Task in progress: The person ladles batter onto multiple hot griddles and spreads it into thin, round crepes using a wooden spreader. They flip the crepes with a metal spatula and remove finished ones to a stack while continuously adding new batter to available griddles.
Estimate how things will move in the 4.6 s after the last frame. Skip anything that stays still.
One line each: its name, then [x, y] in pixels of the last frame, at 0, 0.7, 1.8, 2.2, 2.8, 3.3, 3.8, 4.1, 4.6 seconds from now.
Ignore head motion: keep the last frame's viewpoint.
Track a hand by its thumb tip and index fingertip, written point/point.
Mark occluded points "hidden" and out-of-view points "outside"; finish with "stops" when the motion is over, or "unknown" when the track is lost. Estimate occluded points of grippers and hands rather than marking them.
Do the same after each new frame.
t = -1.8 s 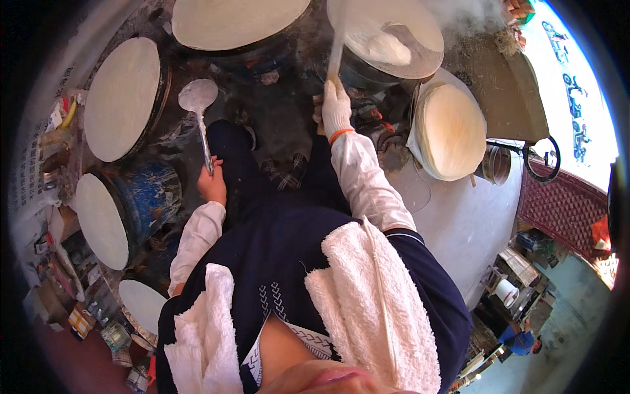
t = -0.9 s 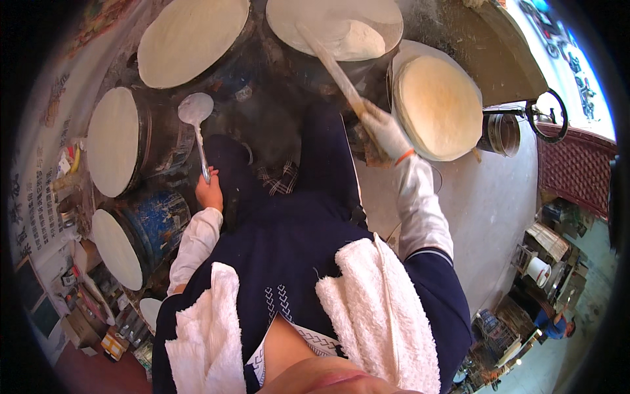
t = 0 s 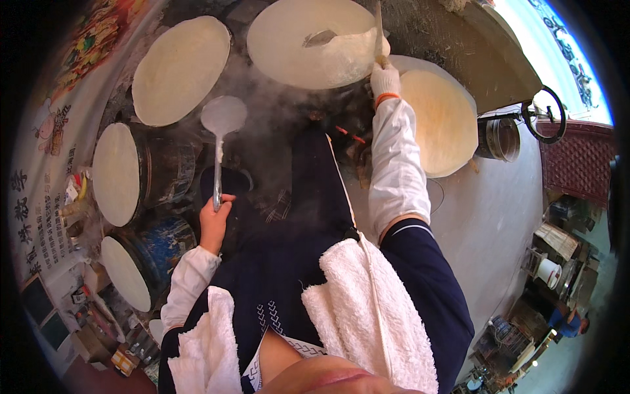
metal ladle: [219, 143] [240, 117] [252, 53] [189, 152] [140, 232] [125, 214] [124, 206] [144, 182] [161, 156]
long wooden spreader: [379, 34] [327, 62] [328, 59] [330, 81] [144, 97] [125, 106] outside [501, 41] [460, 175]
thin round crepe: [181, 70] [181, 70] [181, 70] [181, 70] [181, 70] [181, 70] [198, 24] [384, 14] [432, 118]
left hand: [226, 203]/[229, 200] [228, 158]/[241, 148] [242, 59]/[267, 58] [183, 170]/[201, 163] [147, 253]/[154, 236] [131, 239]/[138, 223] [129, 232]/[137, 215] [141, 216]/[154, 197] [149, 194]/[164, 175]
right hand: [372, 63]/[371, 62] [339, 90]/[345, 78] [327, 89]/[333, 76] [337, 124]/[339, 105] [168, 121]/[178, 115] [143, 117]/[153, 102] [198, 19]/[207, 16] [458, 45]/[457, 50] [445, 166]/[440, 172]

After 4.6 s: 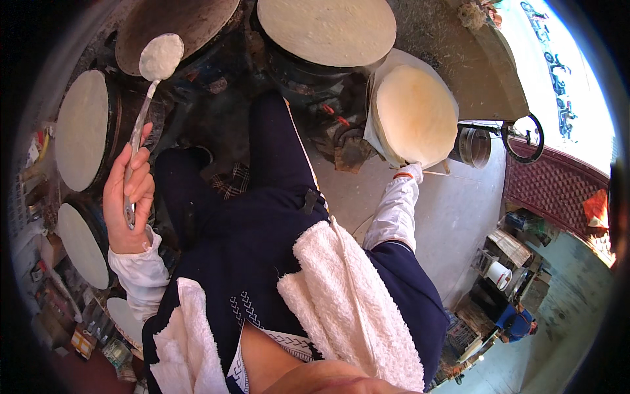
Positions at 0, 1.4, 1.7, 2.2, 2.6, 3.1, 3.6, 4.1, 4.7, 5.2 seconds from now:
metal ladle: [147, 102] hidden [90, 49] [148, 168] [155, 169] stops
long wooden spreader: [433, 173] [214, 16] outside [235, 4] outside [161, 15] [167, 11] outside outside [194, 0]
thin round crepe: [416, 115] [400, 104] stops
left hand: [125, 148]/[145, 126] [114, 18]/[106, 8] [99, 58]/[101, 63] [167, 208]/[171, 214] [173, 204]/[175, 203] stops
right hand: [421, 162]/[415, 167] [211, 48]/[217, 32] [192, 25]/[197, 12] [244, 44]/[256, 26] [219, 21]/[227, 11] [179, 29]/[183, 17] [185, 19]/[186, 11] outside [177, 2]/outside [214, 23]/[219, 16]

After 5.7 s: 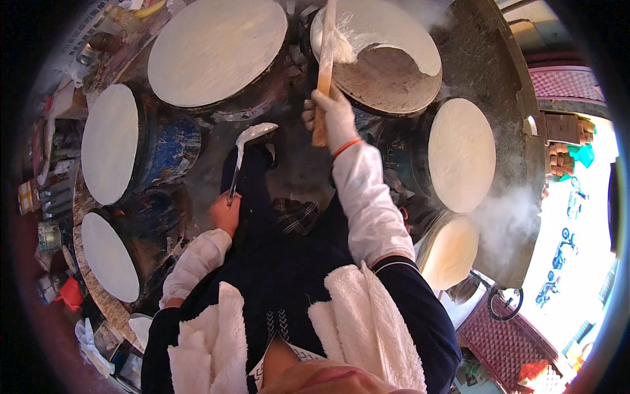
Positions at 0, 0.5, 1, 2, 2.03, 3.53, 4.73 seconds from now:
metal ladle: [241, 151] [235, 148] [233, 146] [266, 135] [267, 135] [265, 134] [340, 41]
long wooden spreader: [326, 64] [307, 45] [347, 107] [372, 132] [368, 134] [394, 80] [383, 102]
left hand: [236, 196]/[236, 197] [233, 195]/[233, 196] [232, 195]/[232, 195] [252, 183]/[248, 185] [252, 182]/[248, 185] [254, 183]/[250, 185] [332, 61]/[336, 63]
right hand: [317, 98]/[322, 87] [295, 69]/[299, 61] [326, 130]/[322, 124] [386, 175]/[386, 159] [376, 180]/[375, 163] [381, 115]/[390, 102] [388, 137]/[392, 119]

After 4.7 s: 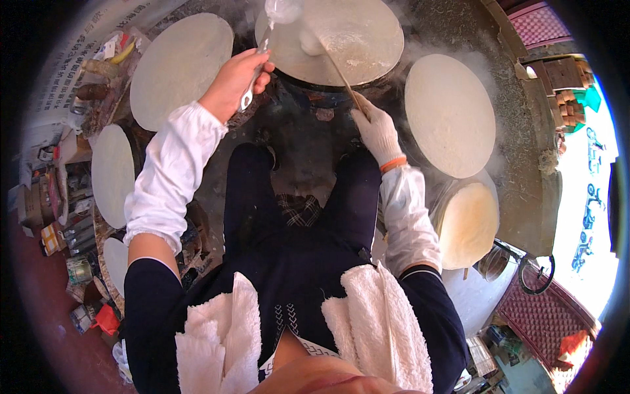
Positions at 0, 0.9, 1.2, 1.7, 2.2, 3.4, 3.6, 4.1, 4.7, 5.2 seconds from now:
metal ladle: [269, 33] [211, 84] [220, 217] [175, 293] [199, 354] [197, 356] [157, 314] [152, 224] [156, 224] [170, 302]
long wooden spreader: [342, 77] [317, 87] [340, 118] [160, 226] [158, 292] [114, 228] [263, 84] [508, 276] [446, 208] [261, 82]
thin round crepe: [170, 344] [170, 344] [170, 344] [170, 344] [170, 344] [143, 281] [219, 170] [512, 202] [466, 217] hidden
left hand: [265, 53]/[274, 54] [203, 112]/[228, 101] [216, 231]/[232, 223] [189, 304]/[193, 290] [213, 357]/[209, 347] [215, 364]/[209, 355] [174, 327]/[171, 314] [153, 259]/[162, 236] [155, 255]/[167, 237] [183, 313]/[184, 298]
right hand: [356, 110]/[358, 92] [335, 122]/[338, 103] [351, 164]/[357, 143] [205, 236]/[190, 221] [183, 286]/[183, 282] [135, 247]/[136, 233] [263, 131]/[272, 116] [505, 263]/[502, 259] [452, 229]/[446, 226] [267, 111]/[267, 91]

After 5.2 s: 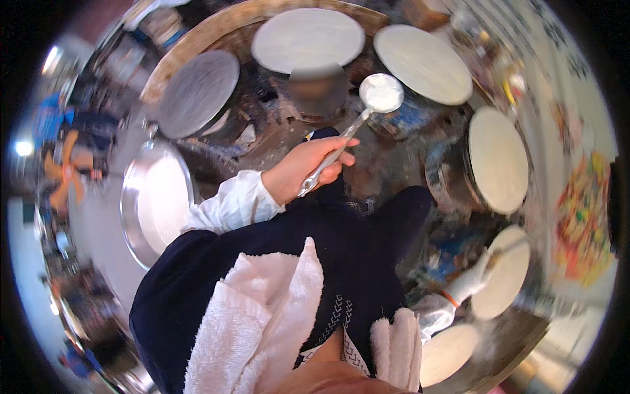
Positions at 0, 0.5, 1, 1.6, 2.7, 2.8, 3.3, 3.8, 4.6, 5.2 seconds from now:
metal ladle: [356, 124] [178, 203] [172, 242] [189, 222] [101, 223] [102, 226] [121, 144] [187, 84] [155, 169] [195, 208]
long wooden spreader: [504, 251] [336, 89] [205, 152] [182, 189] [106, 189] [109, 183] [191, 89] [232, 76] [194, 89] [202, 86]
left hand: [341, 139]/[355, 144] [187, 220]/[194, 212] [183, 258]/[191, 255] [187, 238]/[192, 244] [107, 226]/[112, 215] [106, 234]/[112, 222] [121, 159]/[131, 148] [201, 102]/[191, 99] [176, 174]/[178, 183] [224, 213]/[228, 212]
right hand: [489, 254]/[494, 249] [353, 131]/[351, 111] [229, 159]/[224, 148] [190, 177]/[190, 182] [123, 197]/[112, 184] [134, 190]/[118, 180] [202, 112]/[203, 104] [239, 90]/[240, 81] [209, 99]/[208, 96] [213, 98]/[212, 100]

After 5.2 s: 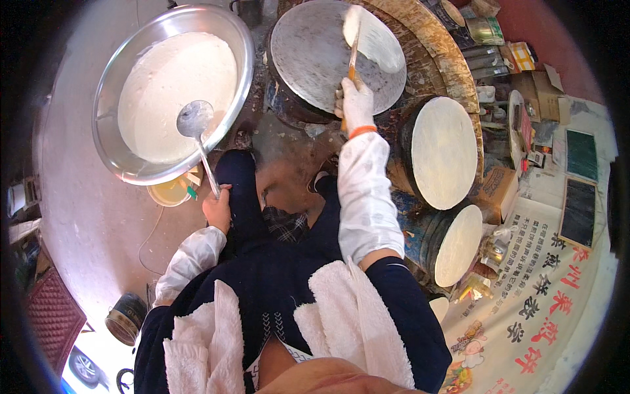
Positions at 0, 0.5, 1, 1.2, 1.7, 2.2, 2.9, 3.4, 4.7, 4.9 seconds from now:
metal ladle: [200, 145] [197, 144] [186, 152] [181, 159] [180, 161] [187, 156] [188, 153] [190, 151] [211, 141] [217, 136]
long wooden spreader: [353, 57] [357, 48] [362, 48] [339, 59] [330, 63] [335, 96] [282, 80] [350, 112] [375, 111] [389, 92]
left hand: [225, 188]/[229, 186] [224, 187]/[229, 186] [216, 193]/[221, 191] [212, 196]/[217, 196] [212, 198]/[217, 197] [217, 195]/[220, 193] [214, 191]/[219, 189] [217, 188]/[223, 188] [233, 183]/[233, 183] [236, 178]/[235, 179]
right hand: [345, 82]/[341, 78] [358, 78]/[360, 73] [371, 71]/[368, 74] [360, 95]/[358, 83] [359, 96]/[356, 85] [359, 136]/[354, 131] [274, 97]/[271, 93] [338, 124]/[329, 130] [378, 153]/[381, 140] [385, 122]/[391, 110]

